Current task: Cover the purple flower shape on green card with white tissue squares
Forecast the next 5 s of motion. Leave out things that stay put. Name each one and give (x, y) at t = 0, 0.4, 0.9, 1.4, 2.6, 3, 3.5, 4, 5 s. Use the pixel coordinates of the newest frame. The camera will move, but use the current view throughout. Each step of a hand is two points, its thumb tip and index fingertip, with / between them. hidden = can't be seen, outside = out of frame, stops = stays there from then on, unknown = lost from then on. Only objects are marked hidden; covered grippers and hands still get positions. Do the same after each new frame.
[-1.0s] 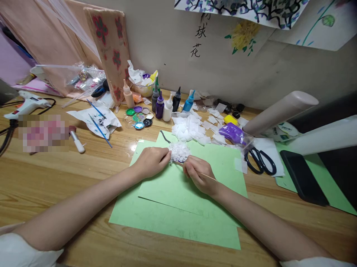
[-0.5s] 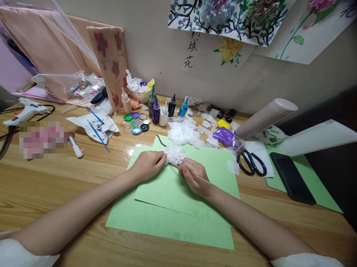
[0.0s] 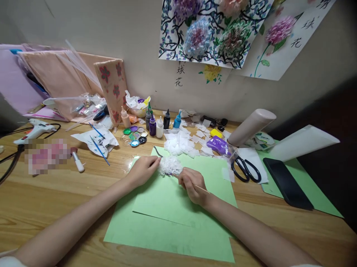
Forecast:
wooden craft stick: (191, 184) (202, 166) (198, 165) (201, 173) (188, 181) (184, 180) (188, 179) (194, 181) (192, 180)
white tissue square: hidden (171, 142) (167, 139) (172, 173) (168, 172) hidden hidden hidden hidden
left hand: (161, 157)/(155, 168) (171, 142)/(168, 144) (167, 139)/(163, 142) (168, 174)/(166, 175) (163, 166)/(163, 168) (163, 166)/(163, 168) (163, 166)/(163, 168) (166, 174)/(166, 174) (164, 172)/(162, 175)
right hand: (185, 174)/(182, 186) (201, 154)/(194, 166) (198, 153)/(192, 166) (197, 161)/(192, 175) (180, 174)/(181, 185) (177, 174)/(178, 184) (181, 171)/(181, 183) (189, 171)/(186, 185) (187, 170)/(184, 183)

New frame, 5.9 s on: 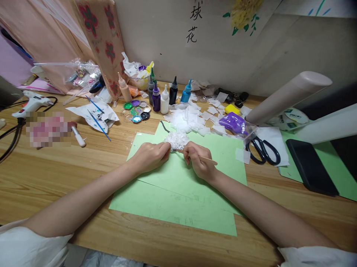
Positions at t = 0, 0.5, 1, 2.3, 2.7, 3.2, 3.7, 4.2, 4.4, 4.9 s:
wooden craft stick: (196, 156) (199, 158) (205, 152) (209, 153) (201, 158) (196, 156) (193, 157) (200, 159) (209, 155) (208, 151)
white tissue square: hidden hidden (180, 123) (184, 163) (179, 154) (178, 152) hidden hidden hidden hidden
left hand: (166, 150)/(165, 152) (168, 150)/(167, 151) (180, 128)/(179, 125) (182, 161)/(178, 164) (173, 152)/(172, 155) (172, 149)/(168, 150) (163, 141)/(159, 149) (163, 138)/(160, 147) (177, 125)/(171, 128) (183, 114)/(180, 117)
right hand: (189, 146)/(186, 159) (192, 146)/(188, 160) (201, 139)/(194, 155) (207, 139)/(197, 156) (197, 146)/(192, 163) (190, 146)/(187, 160) (186, 146)/(184, 159) (193, 147)/(190, 163) (206, 141)/(198, 158) (205, 138)/(197, 155)

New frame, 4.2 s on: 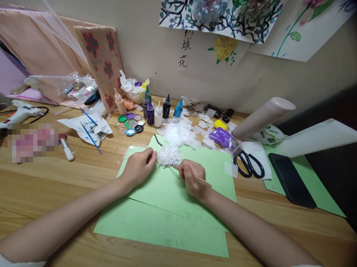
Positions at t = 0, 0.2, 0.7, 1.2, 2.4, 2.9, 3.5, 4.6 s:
wooden craft stick: (191, 175) (199, 171) (199, 167) (205, 164) (187, 175) (182, 177) (199, 177) (201, 171)
white tissue square: hidden hidden (176, 128) (182, 167) (166, 167) hidden hidden hidden
left hand: (156, 153)/(153, 161) (170, 140)/(165, 142) (176, 129)/(173, 132) (176, 169)/(169, 170) (159, 169)/(157, 170) (157, 168)/(153, 173) (163, 144)/(158, 149) (171, 140)/(168, 142)
right hand: (185, 164)/(182, 179) (197, 157)/(189, 173) (196, 154)/(189, 170) (202, 150)/(192, 166) (176, 167)/(177, 178) (173, 169)/(175, 178) (195, 164)/(188, 179) (202, 156)/(191, 174)

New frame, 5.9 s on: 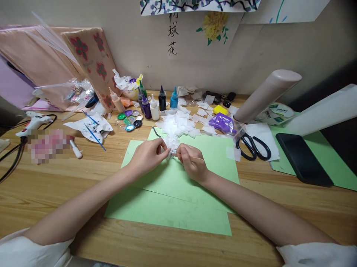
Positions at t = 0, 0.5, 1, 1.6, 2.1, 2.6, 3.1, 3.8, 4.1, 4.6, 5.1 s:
wooden craft stick: (187, 156) (184, 155) (186, 156) (193, 158) (207, 153) (209, 149) (207, 153) (211, 163) (195, 160) (188, 152) (193, 157)
white tissue square: hidden hidden hidden hidden hidden (174, 126) (179, 150) (177, 156) (175, 156) (170, 152) (169, 146)
left hand: (168, 149)/(163, 153) (153, 141)/(150, 152) (153, 141)/(150, 152) (154, 141)/(150, 152) (172, 131)/(169, 132) (170, 127)/(168, 131) (169, 158)/(168, 160) (171, 157)/(170, 159) (169, 158)/(168, 160) (165, 152)/(163, 154) (165, 148)/(163, 149)
right hand: (181, 147)/(181, 160) (176, 146)/(178, 160) (178, 146)/(179, 160) (184, 145)/(183, 161) (203, 137)/(204, 156) (208, 134)/(208, 152) (206, 138)/(203, 157) (203, 150)/(201, 164) (185, 154)/(188, 164) (176, 148)/(177, 156) (182, 149)/(182, 159)

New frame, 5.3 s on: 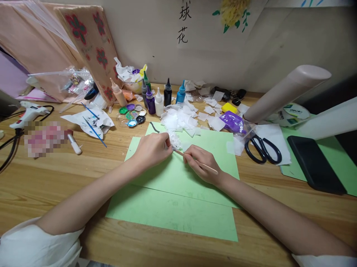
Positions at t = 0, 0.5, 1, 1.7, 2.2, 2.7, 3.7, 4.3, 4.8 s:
wooden craft stick: (195, 161) (192, 156) (183, 144) (203, 151) (191, 148) (195, 167) (178, 133) (211, 131) (201, 127)
white tissue square: hidden hidden hidden (186, 148) (169, 149) (168, 150) hidden hidden hidden
left hand: (168, 147)/(167, 148) (163, 129)/(160, 136) (156, 127)/(156, 135) (156, 129)/(156, 137) stops
right hand: (187, 155)/(187, 164) (181, 152)/(183, 159) (174, 139)/(181, 152) (193, 151)/(194, 155) (180, 148)/(183, 149) (187, 160)/(187, 174) (163, 125)/(175, 141) (194, 122)/(200, 139) (190, 131)/(195, 130)

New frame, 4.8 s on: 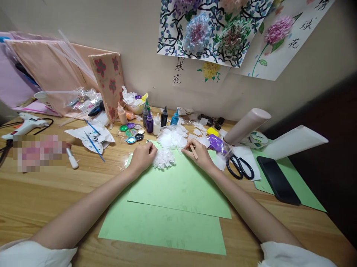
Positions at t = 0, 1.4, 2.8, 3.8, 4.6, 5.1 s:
wooden craft stick: (192, 147) (190, 150) (195, 186) (174, 171) (183, 181) (179, 178)
white tissue square: hidden (179, 153) (167, 169) hidden hidden hidden
right hand: (183, 150)/(187, 149) (182, 153)/(186, 150) (187, 176)/(188, 188) (171, 160)/(176, 176) (174, 173)/(177, 186) (170, 168)/(174, 181)

